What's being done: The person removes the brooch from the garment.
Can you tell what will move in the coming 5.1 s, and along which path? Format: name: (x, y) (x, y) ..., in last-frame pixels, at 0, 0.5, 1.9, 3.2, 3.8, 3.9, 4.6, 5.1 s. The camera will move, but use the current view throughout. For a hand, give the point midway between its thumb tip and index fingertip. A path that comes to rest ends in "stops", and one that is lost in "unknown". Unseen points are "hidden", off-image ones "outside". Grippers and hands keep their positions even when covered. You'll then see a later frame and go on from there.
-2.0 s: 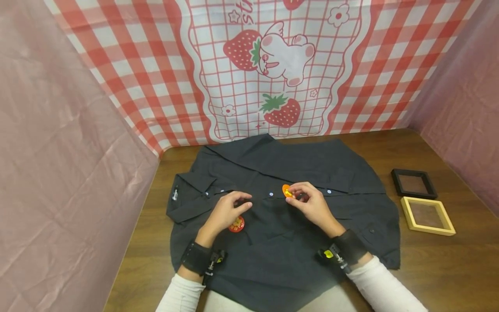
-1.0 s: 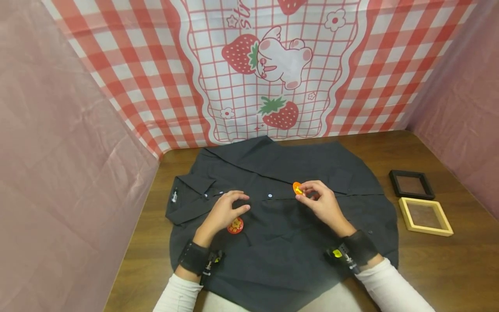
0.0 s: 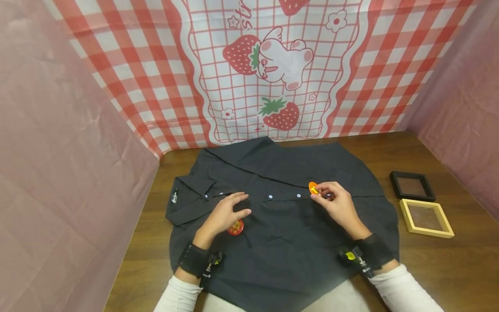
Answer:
orange round brooch: (313, 188) (323, 187) (350, 185) (381, 183) (390, 185) (391, 184) (400, 180) (403, 182)
right hand: (318, 192) (327, 190) (353, 188) (383, 186) (393, 188) (393, 188) (403, 183) (405, 184)

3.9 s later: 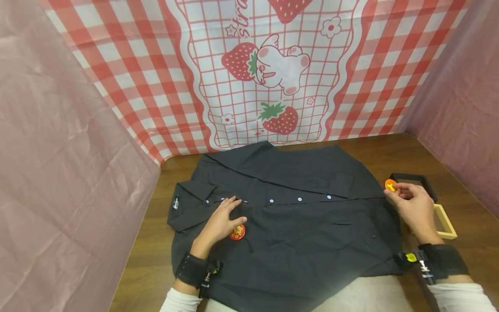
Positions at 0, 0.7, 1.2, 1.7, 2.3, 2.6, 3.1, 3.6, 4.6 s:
orange round brooch: (391, 185) (399, 181) (403, 182) (406, 184) (409, 184) (409, 182) (410, 183) (410, 186) (409, 188)
right hand: (393, 189) (402, 183) (405, 185) (408, 186) (411, 186) (411, 184) (412, 187) stops

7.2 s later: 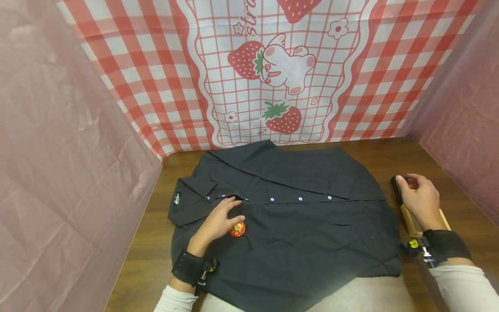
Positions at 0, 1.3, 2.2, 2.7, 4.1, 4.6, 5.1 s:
right hand: (407, 176) (388, 177) (375, 179) (367, 180) (340, 179) (333, 178) (323, 182)

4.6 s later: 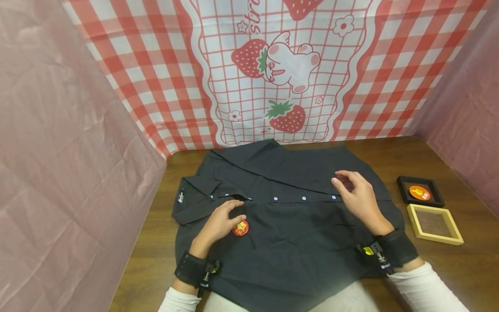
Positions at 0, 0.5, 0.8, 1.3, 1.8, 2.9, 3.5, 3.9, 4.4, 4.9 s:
left hand: (250, 209) (249, 209) (249, 209) (249, 210) (248, 211) (247, 213) (247, 215) (247, 216) (245, 217) (244, 221)
right hand: (338, 177) (327, 182) (321, 184) (312, 188) (303, 191) (279, 200) (272, 206) (267, 210) (262, 214) (256, 221)

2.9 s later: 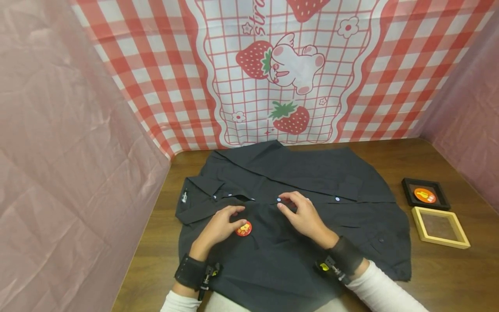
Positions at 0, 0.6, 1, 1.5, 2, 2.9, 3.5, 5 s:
left hand: (250, 214) (250, 215) (250, 217) (248, 218) (247, 222) (246, 226) stops
right hand: (283, 201) (275, 207) (270, 210) (265, 215) (259, 221) (253, 232) stops

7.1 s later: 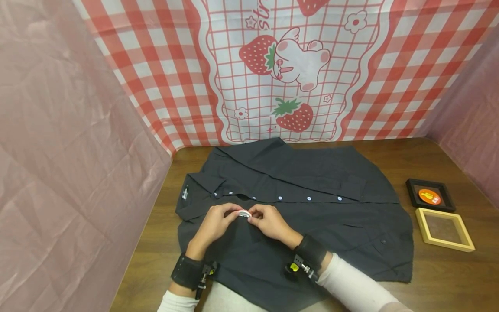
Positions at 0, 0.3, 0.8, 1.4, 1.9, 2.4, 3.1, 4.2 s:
right hand: (253, 217) (252, 216) (251, 213) (250, 210) stops

